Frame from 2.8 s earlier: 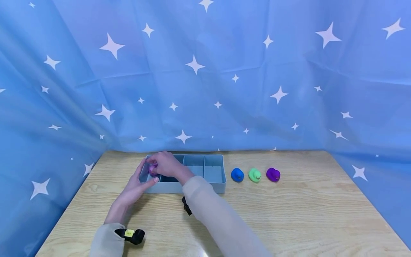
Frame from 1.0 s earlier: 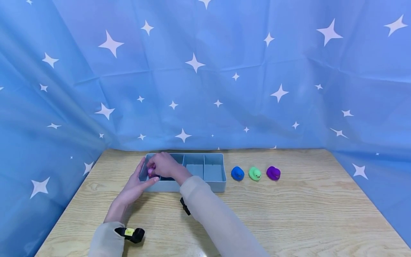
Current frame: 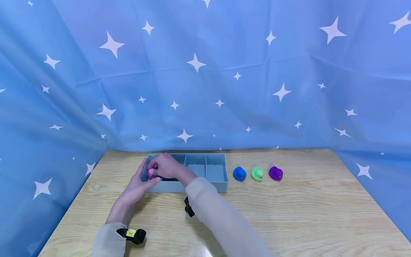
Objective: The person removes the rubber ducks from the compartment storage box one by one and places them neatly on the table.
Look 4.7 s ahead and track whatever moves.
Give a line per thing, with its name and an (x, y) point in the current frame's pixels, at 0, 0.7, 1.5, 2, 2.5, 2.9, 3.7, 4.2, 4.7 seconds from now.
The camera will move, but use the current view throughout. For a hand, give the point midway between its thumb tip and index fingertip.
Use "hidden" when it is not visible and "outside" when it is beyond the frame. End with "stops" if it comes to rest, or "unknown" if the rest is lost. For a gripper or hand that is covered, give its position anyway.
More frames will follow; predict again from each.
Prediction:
pink rubber duck: (153, 172) (154, 169) (167, 166) (188, 162) (211, 160) (230, 160) (266, 156) (284, 159) (295, 166)
right hand: (153, 172) (157, 166) (169, 166) (190, 163) (214, 161) (235, 161) (272, 157) (290, 160) (300, 166)

